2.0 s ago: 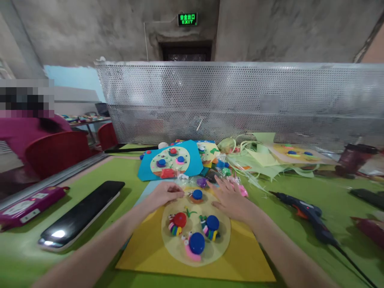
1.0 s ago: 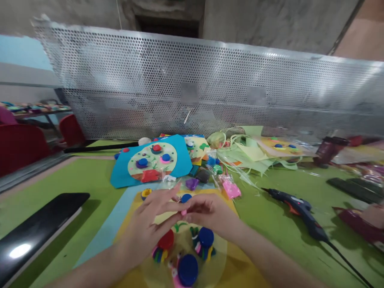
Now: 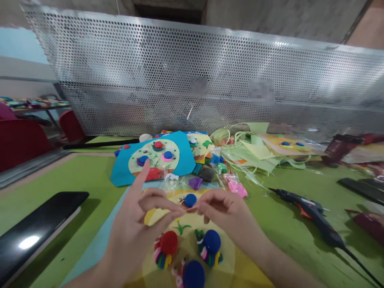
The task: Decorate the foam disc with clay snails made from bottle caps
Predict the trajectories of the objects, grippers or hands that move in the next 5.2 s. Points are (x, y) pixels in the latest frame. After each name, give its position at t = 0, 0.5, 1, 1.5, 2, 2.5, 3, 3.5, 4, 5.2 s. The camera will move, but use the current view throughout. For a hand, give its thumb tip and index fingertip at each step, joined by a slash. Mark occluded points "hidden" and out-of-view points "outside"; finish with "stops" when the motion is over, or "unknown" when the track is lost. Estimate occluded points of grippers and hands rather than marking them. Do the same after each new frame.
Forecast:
small piece of pink clay: (191, 210) (197, 207) (195, 209) (193, 211) (191, 213) (189, 221) hidden hidden hidden hidden
left hand: (176, 206)/(153, 165) (183, 210)/(178, 178) (176, 196)/(179, 197) (174, 196)/(173, 204) (188, 213)/(191, 183) (189, 222)/(190, 191) (177, 196)/(180, 191) (181, 206)/(177, 210) (172, 211)/(179, 214) (172, 221)/(189, 213)
right hand: (196, 205)/(195, 210) (197, 205)/(191, 204) (204, 191)/(203, 193) (201, 198)/(203, 203) (192, 210)/(188, 199) (192, 219)/(184, 205) (204, 197)/(199, 198) (205, 195)/(211, 201) (203, 195)/(203, 197) (203, 202)/(199, 204)

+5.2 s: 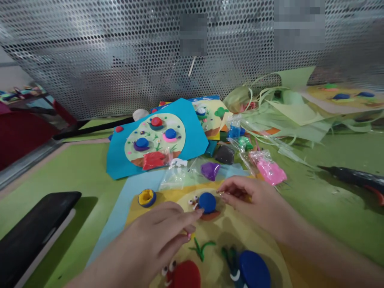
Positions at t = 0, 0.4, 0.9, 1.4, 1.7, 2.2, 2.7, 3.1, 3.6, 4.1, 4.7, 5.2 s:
left hand: (184, 227)/(206, 217) (185, 227)/(209, 204) (162, 233)/(201, 206) (166, 244)/(217, 223) (164, 249)/(201, 223) (204, 273)/(212, 248) (202, 266)/(188, 223) (195, 277)/(202, 246) (191, 261)/(162, 207) (192, 249)/(172, 183) (196, 247)/(202, 214) (204, 260)/(203, 238)
right hand: (223, 193)/(218, 196) (221, 194)/(218, 198) (222, 195)/(219, 198) (223, 195)/(219, 198) (222, 194)/(219, 196) (205, 242)/(198, 186) (193, 276)/(192, 195) (194, 276)/(199, 199) (199, 255)/(206, 191) (221, 227)/(222, 196) (209, 243)/(202, 216) (200, 247)/(200, 199)

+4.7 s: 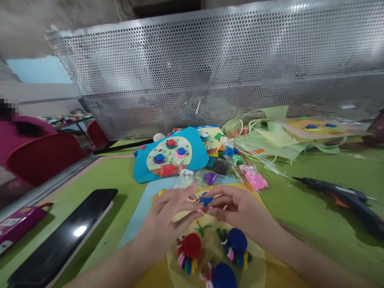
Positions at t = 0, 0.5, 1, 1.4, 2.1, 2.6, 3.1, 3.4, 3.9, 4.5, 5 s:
small piece of pink clay: (201, 210) (201, 207) (201, 204) (201, 201) (208, 203) (212, 204) (220, 201) stops
left hand: (199, 209)/(202, 188) (203, 215)/(202, 186) (195, 202)/(196, 202) (190, 204)/(198, 189) (187, 204)/(200, 187) (193, 207)/(205, 193) (194, 207)/(206, 193) (198, 212)/(214, 200) (195, 211)/(209, 197) (192, 211)/(209, 193) (195, 212)/(209, 197)
right hand: (206, 210)/(203, 199) (201, 213)/(202, 191) (207, 202)/(206, 178) (205, 201)/(204, 181) (213, 197)/(210, 191) (210, 202)/(208, 193) (214, 202)/(210, 193) stops

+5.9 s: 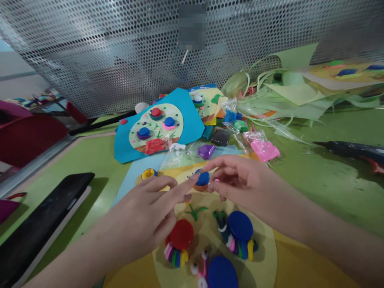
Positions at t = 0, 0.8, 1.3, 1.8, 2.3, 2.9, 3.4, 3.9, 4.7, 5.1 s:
small piece of pink clay: (217, 181) (217, 181) (214, 181) (184, 209) hidden hidden (207, 187) (210, 188) (214, 190) (216, 189)
left hand: (171, 201)/(197, 177) (174, 202)/(200, 177) (170, 200)/(199, 174) (200, 214)/(199, 179) (185, 219)/(181, 198) (177, 199)/(165, 158) (181, 199)/(177, 159) (177, 197)/(191, 179) (177, 206)/(194, 181) (176, 205)/(194, 184)
right hand: (209, 183)/(203, 173) (209, 183)/(203, 174) (210, 185)/(203, 174) (187, 211)/(188, 183) (183, 220)/(191, 182) (194, 198)/(200, 172) (204, 185)/(206, 169) (208, 186)/(206, 171) (210, 192)/(207, 177) (210, 191)/(208, 176)

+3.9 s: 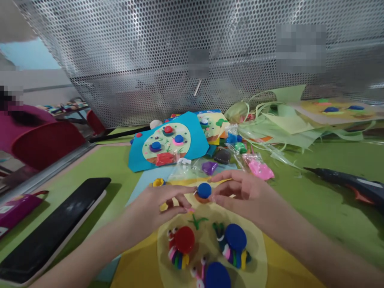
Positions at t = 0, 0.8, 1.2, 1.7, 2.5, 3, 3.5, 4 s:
left hand: (185, 204)/(197, 190) (183, 214)/(199, 192) (182, 213)/(200, 194) (187, 211)/(201, 194) (190, 213)/(197, 207) (174, 213)/(198, 195) (171, 216)/(199, 197) (170, 219)/(198, 208)

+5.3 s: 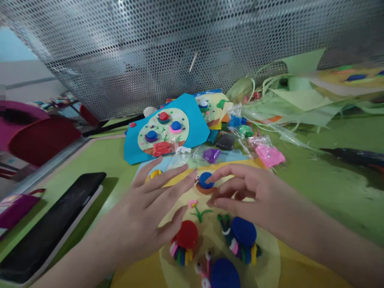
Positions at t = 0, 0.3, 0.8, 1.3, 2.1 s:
left hand: (179, 202)/(197, 184) (202, 217)/(210, 202) (189, 211)/(196, 189) (195, 216)/(194, 189) (182, 199)/(190, 176)
right hand: (213, 200)/(209, 185) (201, 214)/(199, 193) (193, 211)/(200, 187) (196, 212)/(202, 183) (207, 197)/(213, 177)

